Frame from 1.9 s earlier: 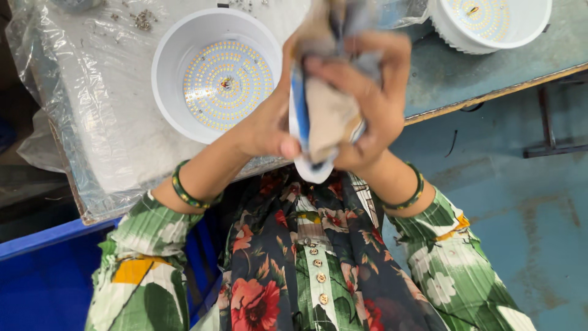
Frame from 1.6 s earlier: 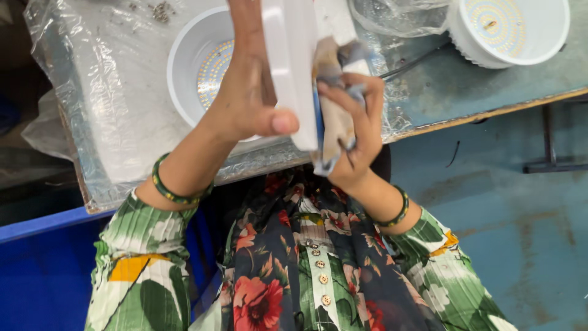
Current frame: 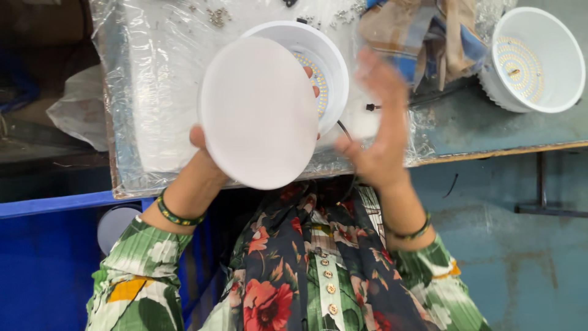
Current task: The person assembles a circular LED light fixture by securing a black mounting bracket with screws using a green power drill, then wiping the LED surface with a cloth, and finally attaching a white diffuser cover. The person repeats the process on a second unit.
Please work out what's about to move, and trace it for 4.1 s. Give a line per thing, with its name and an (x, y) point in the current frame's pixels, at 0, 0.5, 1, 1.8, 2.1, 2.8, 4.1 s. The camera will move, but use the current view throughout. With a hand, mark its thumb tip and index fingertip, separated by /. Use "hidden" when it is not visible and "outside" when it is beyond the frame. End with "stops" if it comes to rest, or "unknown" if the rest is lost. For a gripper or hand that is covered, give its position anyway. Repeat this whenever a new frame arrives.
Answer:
round white diffuser cover: (259, 112) (266, 101) (264, 103) (280, 82) (276, 80) (279, 74) (282, 81)
left hand: (196, 116)/(273, 56) (205, 112)/(277, 68) (222, 139)/(225, 23) (253, 134)/(244, 75) (249, 129)/(244, 75) (261, 116)/(266, 77) (268, 128)/(276, 82)
right hand: (339, 138)/(364, 75) (290, 171)/(308, 80) (296, 171)/(311, 79) (307, 142)/(304, 54) (304, 141)/(300, 56) (288, 130)/(306, 58) (303, 128)/(303, 78)

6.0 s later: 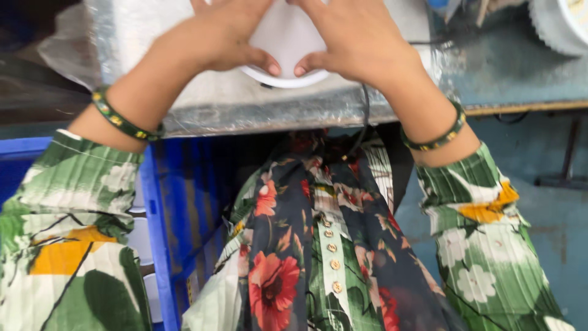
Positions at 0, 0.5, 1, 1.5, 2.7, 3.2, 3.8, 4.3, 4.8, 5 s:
round white diffuser cover: (287, 37) (290, 1) (294, 2) outside hidden hidden hidden hidden hidden hidden
white round LED housing with black clips and cable: (287, 35) (287, 35) (287, 35) (287, 35) (325, 2) (339, 50) (328, 55) (329, 62) stops
left hand: (275, 73)/outside (291, 96)/outside (312, 44)/outside outside (306, 24)/outside (331, 63)/outside (327, 61)/outside (327, 73)/outside (320, 71)/outside (317, 71)/outside
right hand: (297, 67)/(302, 5) (313, 104)/(314, 15) (317, 63)/outside (340, 13)/outside (351, 31)/outside (319, 67)/outside (362, 32)/(359, 15) (371, 47)/(363, 33) (376, 18)/(363, 22) (377, 16)/(368, 21)

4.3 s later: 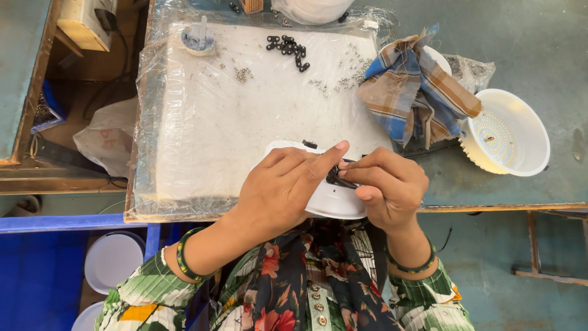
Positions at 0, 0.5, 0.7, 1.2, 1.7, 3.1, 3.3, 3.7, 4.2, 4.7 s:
round white diffuser cover: hidden hidden hidden hidden hidden hidden hidden hidden (313, 166) (289, 145)
white round LED housing with black clips and cable: (322, 182) (321, 182) (322, 181) (322, 181) (323, 182) (326, 180) (326, 181) (326, 179) (320, 149) (317, 125)
left hand: (321, 193)/(341, 141) (316, 191)/(337, 139) (314, 191)/(339, 139) (319, 193)/(334, 140) (324, 192)/(332, 145) (322, 186)/(341, 146) (320, 185)/(342, 145) (320, 170)/(336, 125) (302, 137)/(309, 82) (272, 178)/(261, 94)
right hand: (352, 190)/(346, 170) (354, 173)/(346, 164) (355, 172)/(349, 164) (354, 181)/(345, 170) (348, 181)/(340, 170) (356, 181)/(346, 165) (359, 182)/(347, 166) (321, 194)/(350, 155) (315, 183)/(355, 135) (324, 161)/(353, 125)

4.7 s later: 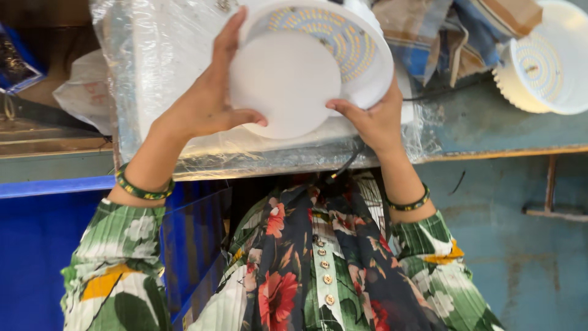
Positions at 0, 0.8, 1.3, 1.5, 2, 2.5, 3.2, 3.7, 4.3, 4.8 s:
round white diffuser cover: (285, 85) (296, 42) (296, 33) (300, 28) (319, 24) (323, 17) (337, 13) (353, 26) (322, 3) (327, 23)
white round LED housing with black clips and cable: (317, 57) (311, 45) (311, 35) stops
left hand: (268, 126)/(240, 15) (283, 63)/outside (257, 35)/outside (255, 16)/outside (271, 16)/outside (270, 10)/outside (277, 26)/outside (281, 42)/outside (252, 11)/outside (264, 40)/outside
right hand: (328, 103)/(363, 54) (352, 49)/(341, 51) (357, 42)/(342, 43) (359, 45)/(352, 31) (351, 70)/(384, 6) (377, 45)/(379, 3) (416, 30)/outside (405, 25)/(383, 1) (390, 29)/outside (402, 48)/outside

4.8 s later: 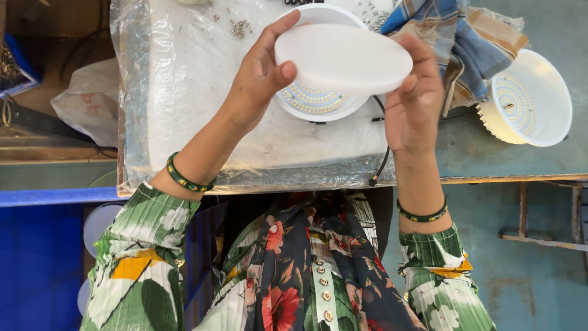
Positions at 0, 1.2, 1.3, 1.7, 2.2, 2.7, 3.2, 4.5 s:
round white diffuser cover: (343, 59) (318, 59) (319, 59) (319, 60) (321, 61) (321, 63) (324, 66) (323, 85)
left hand: (291, 71)/(296, 14) (286, 91)/(284, 47) (288, 93)/(284, 49) (295, 96)/(287, 55) (303, 108)/(289, 55) (305, 111)/(287, 64) (304, 113)/(302, 37) (303, 111)/(303, 67)
right hand: (410, 85)/(407, 42) (346, 114)/(361, 39) (349, 111)/(362, 38) (354, 109)/(361, 39) (356, 107)/(359, 42) (351, 103)/(358, 42) (350, 101)/(346, 37) (334, 110)/(337, 63)

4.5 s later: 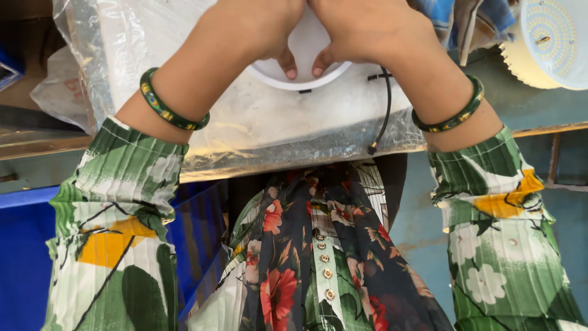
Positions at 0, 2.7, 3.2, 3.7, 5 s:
round white diffuser cover: (306, 41) hidden (320, 56) hidden hidden
white round LED housing with black clips and cable: (303, 39) hidden (327, 28) (335, 29) (314, 90)

